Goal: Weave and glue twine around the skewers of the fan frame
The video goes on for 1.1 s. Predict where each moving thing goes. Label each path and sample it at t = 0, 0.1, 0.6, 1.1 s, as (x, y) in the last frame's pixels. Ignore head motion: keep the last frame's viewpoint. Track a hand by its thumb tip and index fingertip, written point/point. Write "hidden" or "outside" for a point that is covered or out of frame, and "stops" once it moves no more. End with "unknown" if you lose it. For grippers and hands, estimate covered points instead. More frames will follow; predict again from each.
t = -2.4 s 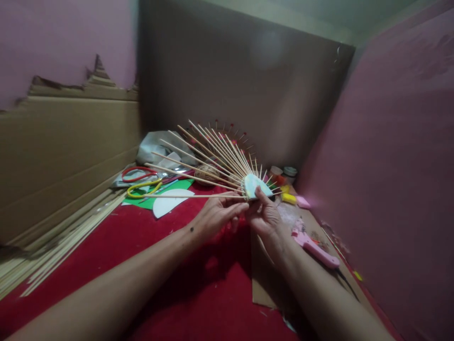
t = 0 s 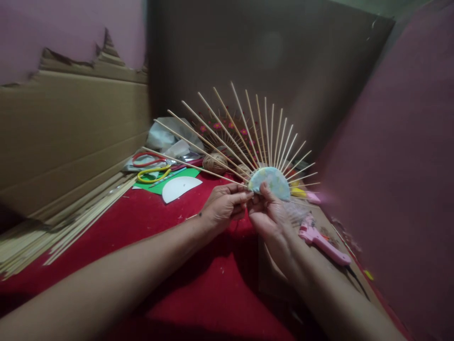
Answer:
left hand: (255, 194)/(251, 195) (255, 193)/(251, 195) (255, 194)/(254, 196) (250, 185)/(248, 191)

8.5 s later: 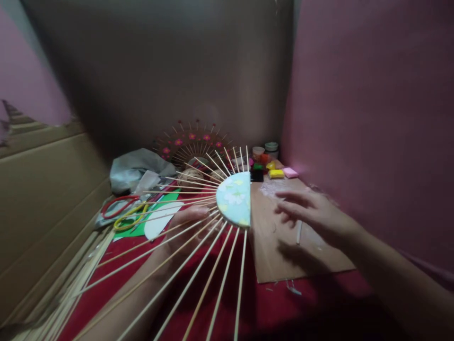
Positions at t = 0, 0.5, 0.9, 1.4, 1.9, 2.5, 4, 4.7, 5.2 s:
skewer fan frame with semicircular base: hidden (228, 173) (227, 163) (219, 172) (218, 173) (221, 172) (227, 180) (227, 181) (225, 184)
pink hot glue gun: (308, 209) (321, 211) stops
strand of jute twine: hidden hidden (206, 198) (196, 191) (196, 190) (202, 191) (199, 215) stops
right hand: (282, 201)/(279, 201) (231, 174)/(233, 168) (225, 170)/(229, 160) (217, 181)/(216, 172) (219, 181)/(220, 175) (220, 181)/(221, 170) (221, 195)/(220, 189) (220, 200)/(217, 193) (220, 200)/(219, 190)

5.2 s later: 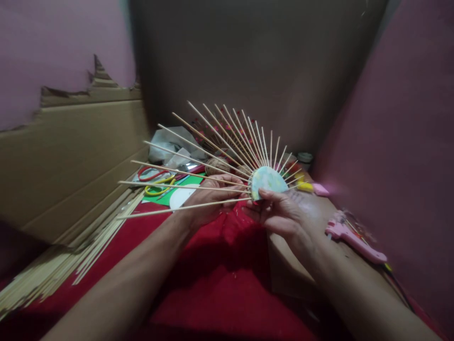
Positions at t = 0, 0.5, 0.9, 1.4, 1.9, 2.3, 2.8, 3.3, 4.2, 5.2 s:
skewer fan frame with semicircular base: (266, 179) (261, 182) (260, 183) (256, 183) (278, 182) (297, 173) (287, 162) (292, 167) (297, 171) (314, 179)
strand of jute twine: (238, 203) (248, 192) (249, 192) (252, 187) (256, 181) (259, 176) (258, 173) (258, 174) (263, 175) (314, 185)
left hand: (247, 192)/(244, 188) (250, 193)/(246, 189) (250, 194)/(249, 193) (243, 178)/(237, 179) (258, 166)/(230, 145) (269, 160)/(255, 164) (264, 151)/(250, 154) (266, 156)/(254, 158) (269, 161)/(256, 164) (308, 190)/(307, 188)
right hand: (255, 194)/(255, 184) (256, 197)/(258, 190) (258, 197)/(258, 187) (262, 197)/(259, 190) (293, 188)/(286, 184) (301, 177)/(290, 172) (329, 185)/(319, 169) (329, 177)/(324, 173) (337, 185)/(334, 176) (338, 191)/(336, 187)

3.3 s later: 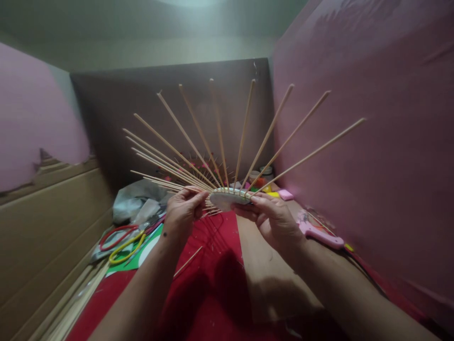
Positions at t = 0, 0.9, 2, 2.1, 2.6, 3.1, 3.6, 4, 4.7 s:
skewer fan frame with semicircular base: (230, 195) (235, 197) (247, 200) stops
strand of jute twine: (209, 208) (214, 208) (249, 205) stops
left hand: (210, 191)/(203, 195) (214, 194)/(207, 199) (245, 211)/(244, 210) (246, 210)/(244, 210) (244, 208)/(243, 211) (245, 210)/(243, 211) (244, 210)/(243, 213) (241, 206)/(240, 211) (243, 206)/(239, 208)
right hand: (251, 197)/(249, 195) (260, 201)/(257, 195) (265, 205)/(264, 201) (264, 207)/(263, 202) (267, 209)/(262, 203) stops

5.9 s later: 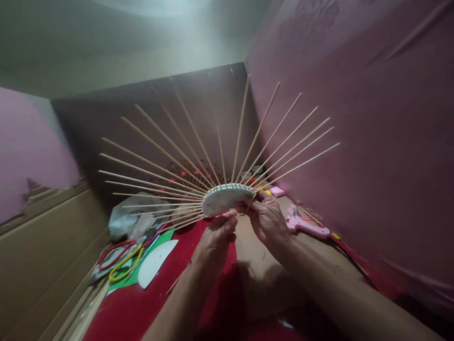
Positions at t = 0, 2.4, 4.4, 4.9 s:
skewer fan frame with semicircular base: (226, 195) (240, 149) (174, 220) (179, 221)
pink hot glue gun: (306, 224) (306, 224) (256, 223) (256, 228)
right hand: (242, 196)/(247, 191) (254, 164)/(259, 161) (216, 241)/(205, 217) (211, 239)/(205, 218)

